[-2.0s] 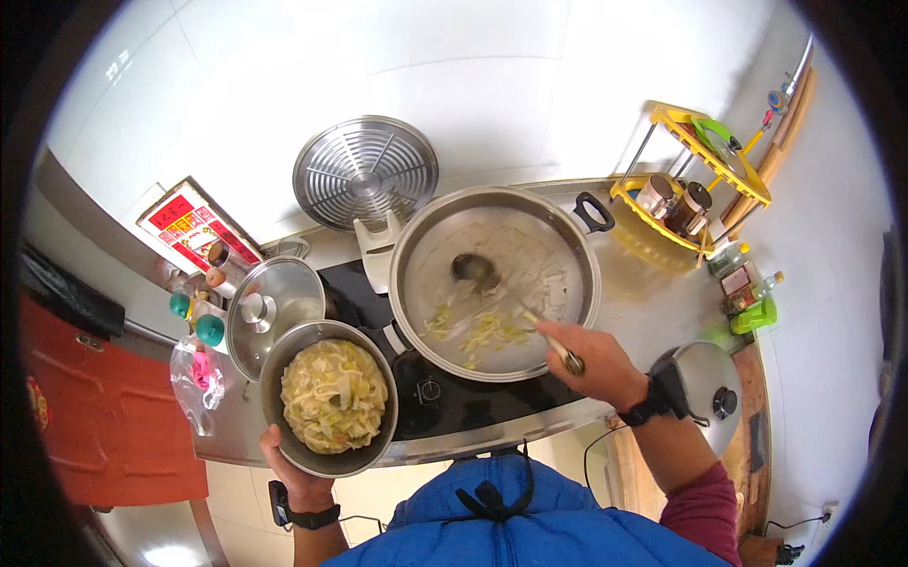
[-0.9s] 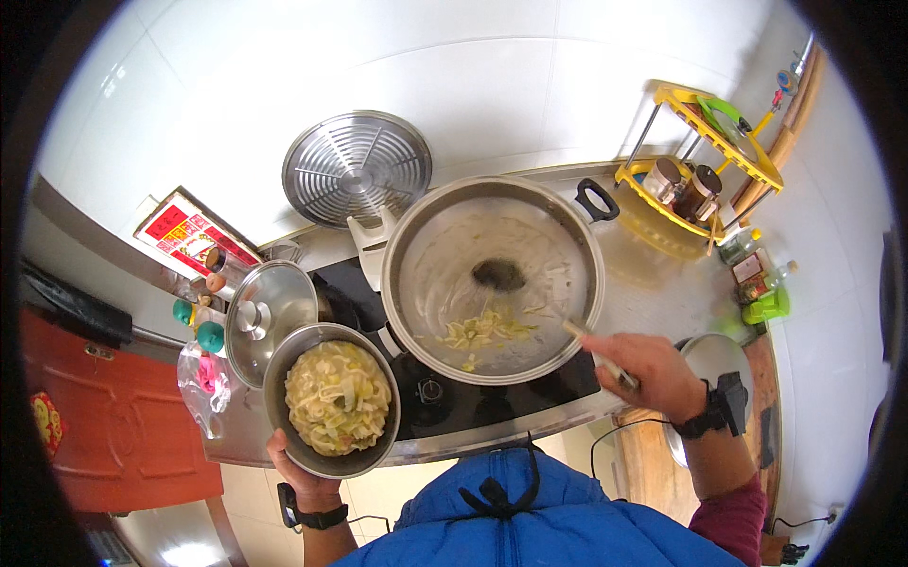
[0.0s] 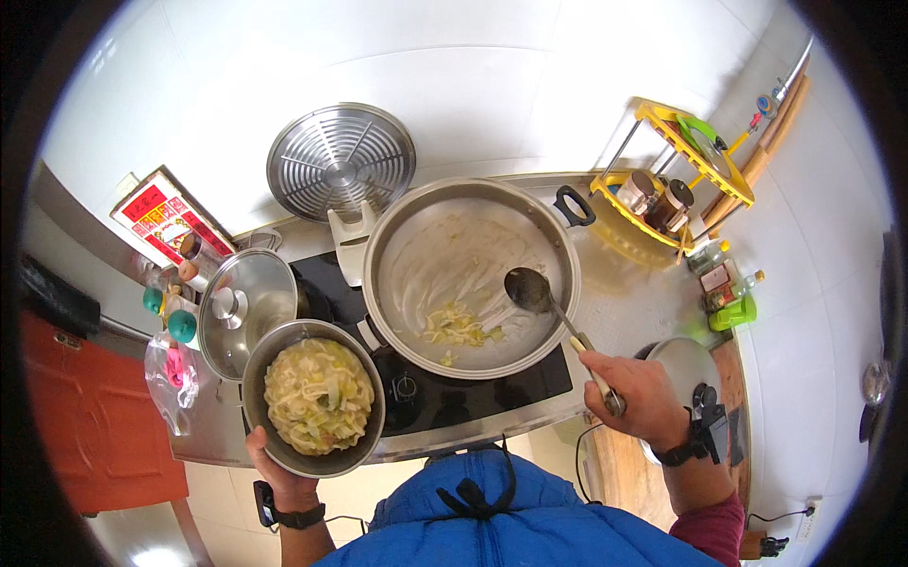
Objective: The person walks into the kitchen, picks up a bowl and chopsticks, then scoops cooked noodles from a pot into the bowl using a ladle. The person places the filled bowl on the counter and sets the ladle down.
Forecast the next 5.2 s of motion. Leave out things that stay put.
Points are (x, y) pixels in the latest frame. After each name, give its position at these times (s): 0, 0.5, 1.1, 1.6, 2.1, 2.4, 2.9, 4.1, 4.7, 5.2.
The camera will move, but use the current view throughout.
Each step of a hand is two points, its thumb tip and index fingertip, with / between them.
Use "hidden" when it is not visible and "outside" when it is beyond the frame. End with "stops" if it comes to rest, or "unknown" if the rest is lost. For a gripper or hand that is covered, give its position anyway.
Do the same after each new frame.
metal bowl of noodles: (314, 398) (319, 401) (318, 402) (315, 401) (333, 388) (385, 349) (438, 299) (348, 345) (292, 387) (295, 382)
steel ladle with cream handle: (566, 327) (527, 281) (518, 319) (492, 350) (524, 295) (586, 225) (546, 327) (567, 287) (518, 285) (504, 332)
left hand: (255, 426)/(281, 386) (259, 427)/(285, 387) (260, 430)/(284, 390) (258, 429)/(281, 388) (273, 415)/(299, 374) (322, 370)/(352, 337) (373, 313)/(411, 287) (281, 367)/(313, 329) (240, 417)/(262, 377) (243, 411)/(265, 372)
right hand: (583, 393)/(580, 359) (549, 339)/(543, 310) (568, 369)/(557, 341) (543, 385)/(535, 361) (617, 274)/(587, 280) (735, 258)/(688, 237) (607, 483)/(604, 472) (648, 331)/(626, 312) (570, 323)/(554, 303) (581, 356)/(557, 332)

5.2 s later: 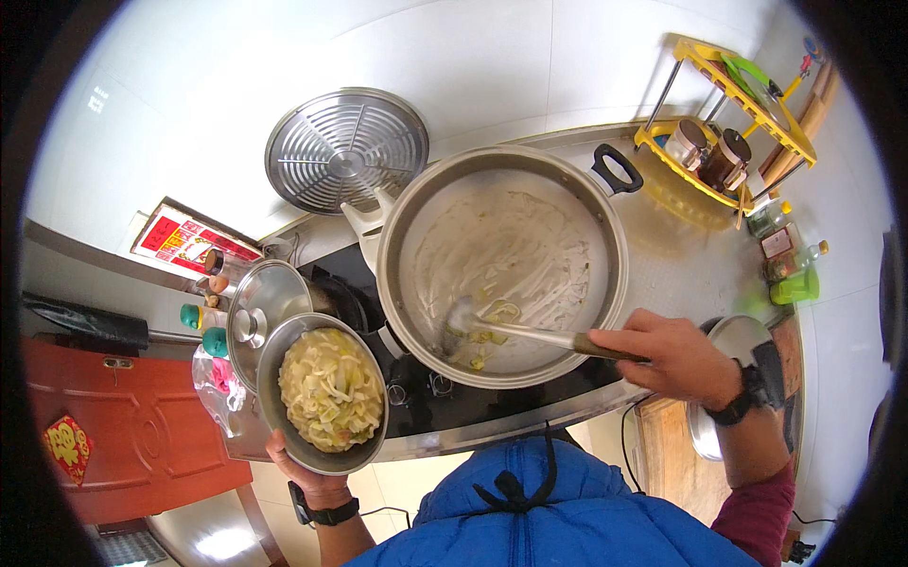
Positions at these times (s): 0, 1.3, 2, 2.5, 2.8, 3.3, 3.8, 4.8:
metal bowl of noodles: (324, 393) (337, 392) (339, 404) (338, 401) (340, 399) (345, 396) (346, 398) (449, 340)
steel ladle with cream handle: (536, 335) (574, 275) (572, 325) (562, 347) (535, 361) (558, 324) (546, 356) (604, 377)
left hand: (273, 430)/(294, 385) (283, 431)/(305, 387) (284, 439)/(306, 395) (285, 437)/(305, 393) (286, 435)/(307, 392) (289, 431)/(311, 388) (290, 436)/(312, 391) (381, 364)/(415, 325)
right hand: (626, 361)/(597, 334) (653, 336)/(635, 308) (646, 405)/(630, 380) (610, 430)/(589, 407) (586, 435)/(567, 412) (605, 396)/(589, 363) (610, 407)/(593, 370) (695, 537)/(702, 492)

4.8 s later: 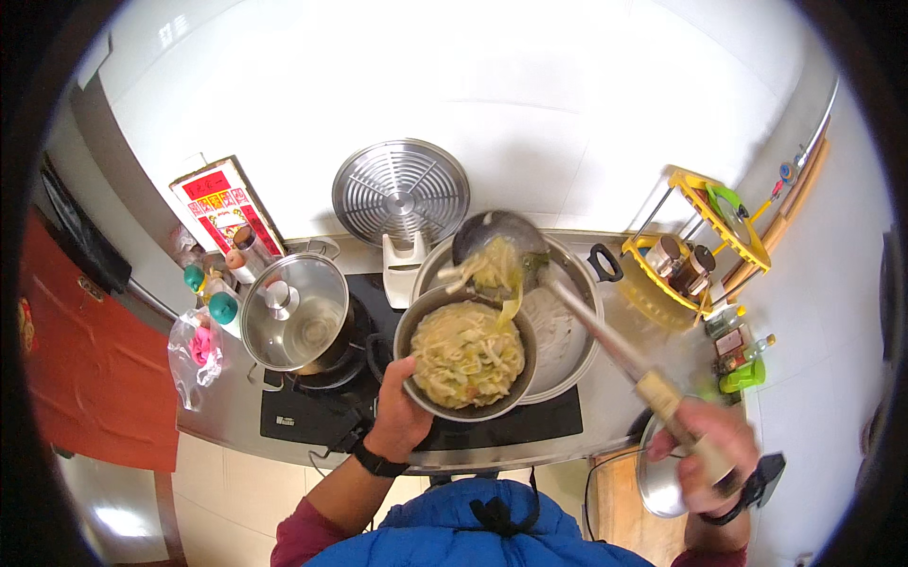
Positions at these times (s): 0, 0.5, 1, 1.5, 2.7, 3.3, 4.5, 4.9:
metal bowl of noodles: (465, 354) (483, 341) (464, 345) (368, 373) (344, 388) (349, 395) stops
steel ladle with cream handle: (603, 337) (575, 377) (590, 365) (580, 340) (523, 368) (561, 343) (571, 340) (538, 359)
left hand: (409, 358)/(437, 340) (424, 342)/(456, 325) (406, 345)/(438, 327) (306, 383)/(335, 354) (289, 407)/(315, 377) stops
right hand: (670, 455)/(667, 411) (611, 510)/(601, 505) (684, 441)/(672, 408) (606, 384)/(605, 358) (548, 427)/(548, 394) (615, 358)/(601, 345) (601, 369)/(593, 349) (599, 359)/(579, 355)

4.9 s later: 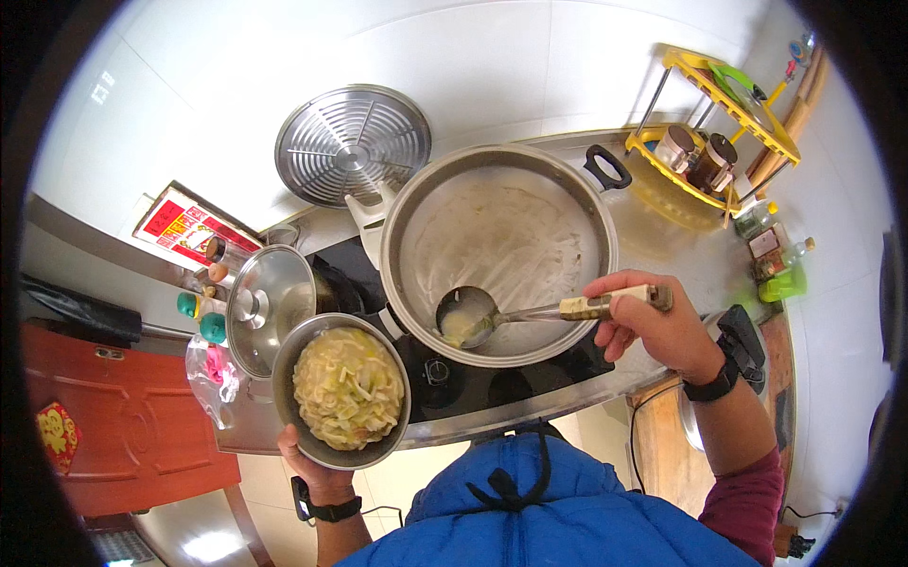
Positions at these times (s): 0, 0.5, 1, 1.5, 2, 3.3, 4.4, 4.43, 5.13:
metal bowl of noodles: (342, 391) (343, 391) (342, 392) (347, 389) (423, 310) (436, 294) (355, 336) (347, 340) (326, 360)
steel ladle with cream handle: (536, 312) (538, 289) (515, 309) (526, 281) (541, 325) (587, 379) (615, 261) (609, 260) (530, 257)
left hand: (288, 426)/(310, 381) (289, 425)/(309, 381) (289, 424)/(311, 382) (293, 422)/(315, 378) (354, 339)/(388, 299) (364, 314)/(406, 281) (294, 366)/(320, 323) (284, 372)/(309, 328) unknown
right hand: (614, 303)/(589, 298) (619, 264)/(594, 267) (576, 331)/(555, 308) (617, 262)/(588, 259) (634, 511)/(628, 515) (624, 546)/outside (694, 320)/(678, 287) (668, 314)/(659, 283) (560, 318)/(547, 283)

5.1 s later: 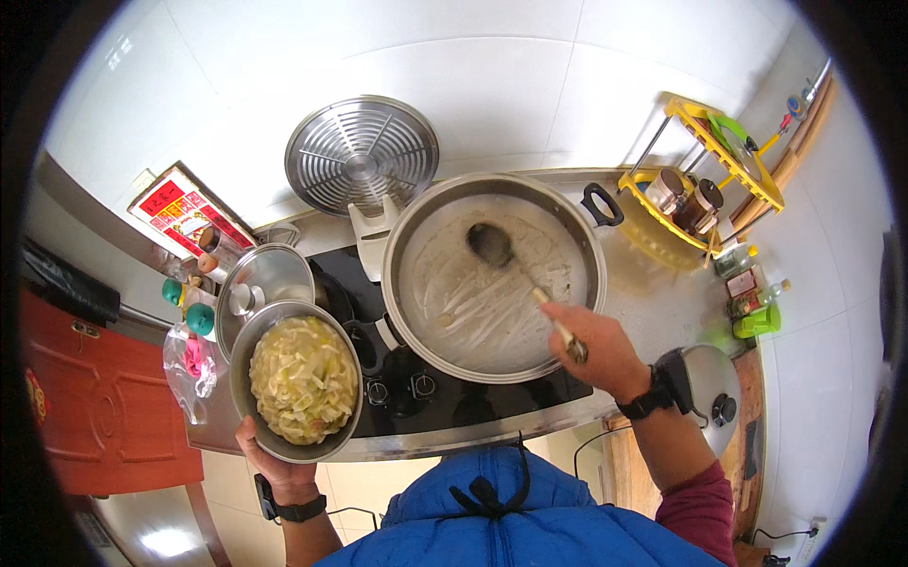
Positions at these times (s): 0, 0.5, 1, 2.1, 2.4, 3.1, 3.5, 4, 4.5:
metal bowl of noodles: (321, 364) (305, 375) (305, 381) (311, 381) (313, 380) (308, 376) (301, 376) (298, 373) (295, 371)
steel ladle with cream handle: (529, 283) (532, 316) (521, 333) (548, 291) (555, 300) (503, 336) (548, 291) (510, 319) (542, 303)
right hand: (551, 341)/(543, 309) (567, 375)/(556, 349) (571, 390)/(560, 363) (578, 351)/(568, 324) (593, 365)/(582, 336) (579, 333)/(557, 327) (588, 325)/(575, 301) (593, 305)/(567, 300) (601, 321)/(580, 306)

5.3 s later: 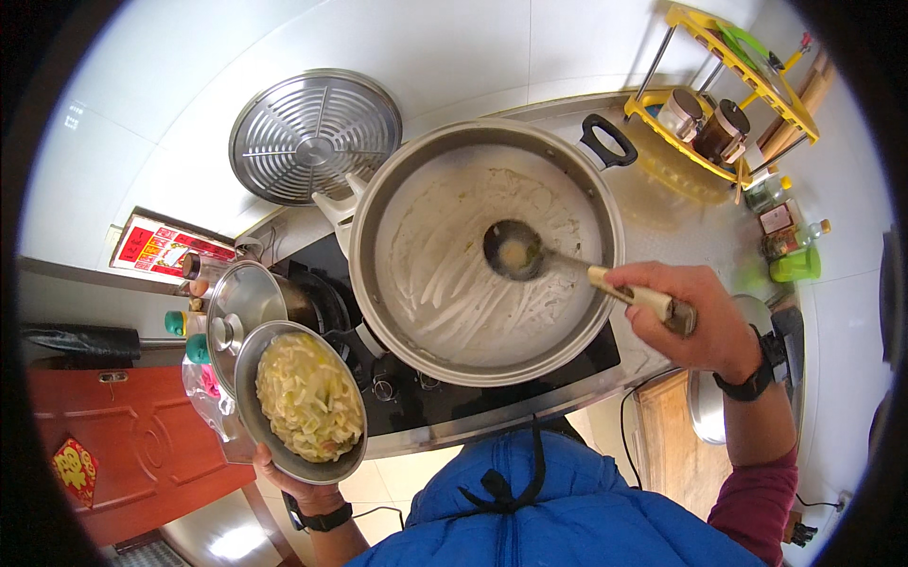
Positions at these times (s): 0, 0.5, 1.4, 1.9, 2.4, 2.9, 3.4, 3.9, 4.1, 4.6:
metal bowl of noodles: (301, 401) (309, 405) (393, 418) (386, 413) (451, 451) (499, 513) (639, 532) (653, 532) stops
steel ladle with cream handle: (576, 265) (514, 318) (476, 311) (424, 449) outside outside outside outside outside outside
left hand: (258, 445)/(276, 389) (265, 447)/(282, 397) (347, 444)/(371, 404) (344, 432)/(371, 395) (391, 447)/(430, 413) (439, 478)/(497, 461) (622, 510)/(632, 504) (627, 511)/(635, 501) (578, 503)/(583, 505) (468, 455)/(466, 450)
right hand: (635, 311)/(615, 282) (616, 320)/(579, 306) (589, 283)/(551, 271) (554, 564)/(504, 549) outside outside outside outside outside outside

